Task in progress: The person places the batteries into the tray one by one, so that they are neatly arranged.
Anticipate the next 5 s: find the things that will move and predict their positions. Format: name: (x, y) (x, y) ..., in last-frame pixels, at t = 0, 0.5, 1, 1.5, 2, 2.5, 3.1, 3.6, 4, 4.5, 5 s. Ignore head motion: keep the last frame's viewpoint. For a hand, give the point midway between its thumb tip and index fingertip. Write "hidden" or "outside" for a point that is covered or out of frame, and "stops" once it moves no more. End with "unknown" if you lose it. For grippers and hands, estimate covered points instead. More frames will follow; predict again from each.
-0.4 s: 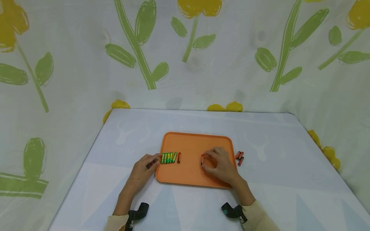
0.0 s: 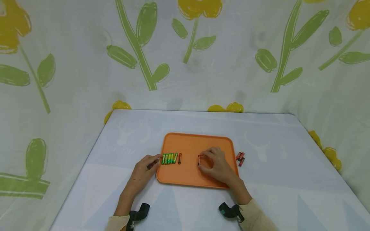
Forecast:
red battery: (199, 160) (193, 160) (188, 159) (185, 158) stops
right hand: (198, 163) (192, 161) (187, 161) (184, 160) (183, 160) (195, 159) (212, 160) (226, 160) (236, 161) (241, 163) (242, 164)

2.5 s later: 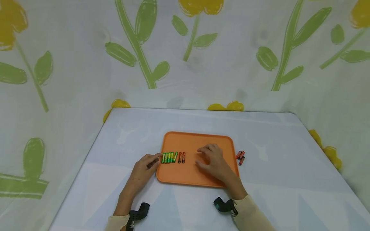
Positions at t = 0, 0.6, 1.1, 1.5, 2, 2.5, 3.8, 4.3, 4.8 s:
red battery: (242, 160) (242, 160) (242, 160) (242, 160) (242, 160) (243, 161) (228, 156) (219, 156) (211, 156)
right hand: (195, 158) (213, 159) (226, 159) (236, 160) (241, 162) (242, 163) (226, 159) (217, 159) (210, 159)

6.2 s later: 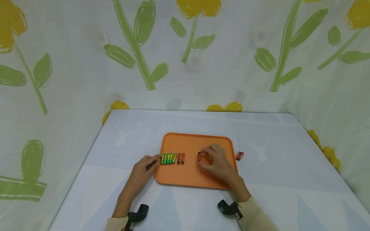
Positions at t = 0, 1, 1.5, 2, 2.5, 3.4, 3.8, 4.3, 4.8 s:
red battery: (199, 157) (191, 157) (188, 157) stops
right hand: (198, 160) (190, 160) (187, 160) (186, 161) (195, 161) (222, 156) (232, 155) (238, 156) (240, 157)

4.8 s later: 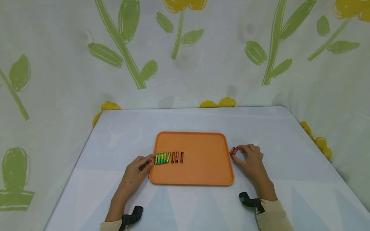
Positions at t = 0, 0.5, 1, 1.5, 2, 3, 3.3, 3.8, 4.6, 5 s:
red battery: (235, 151) (234, 151) (227, 151) (217, 152) (207, 153) (192, 155) (188, 155) (186, 156) stops
right hand: (234, 153) (233, 154) (226, 154) (215, 155) (206, 156) (190, 158) (186, 158) (185, 159) (198, 155) (211, 152)

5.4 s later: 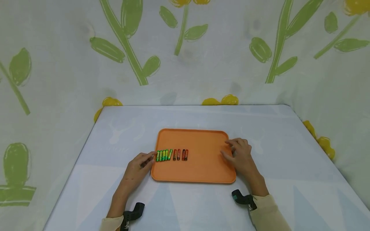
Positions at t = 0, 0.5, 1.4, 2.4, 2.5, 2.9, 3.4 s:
red battery: (234, 149) (234, 149) (235, 149) (218, 151) (216, 151) (208, 152) (200, 154)
right hand: (223, 148) (232, 148) (235, 151) (218, 153) (216, 154) (208, 155) (199, 156)

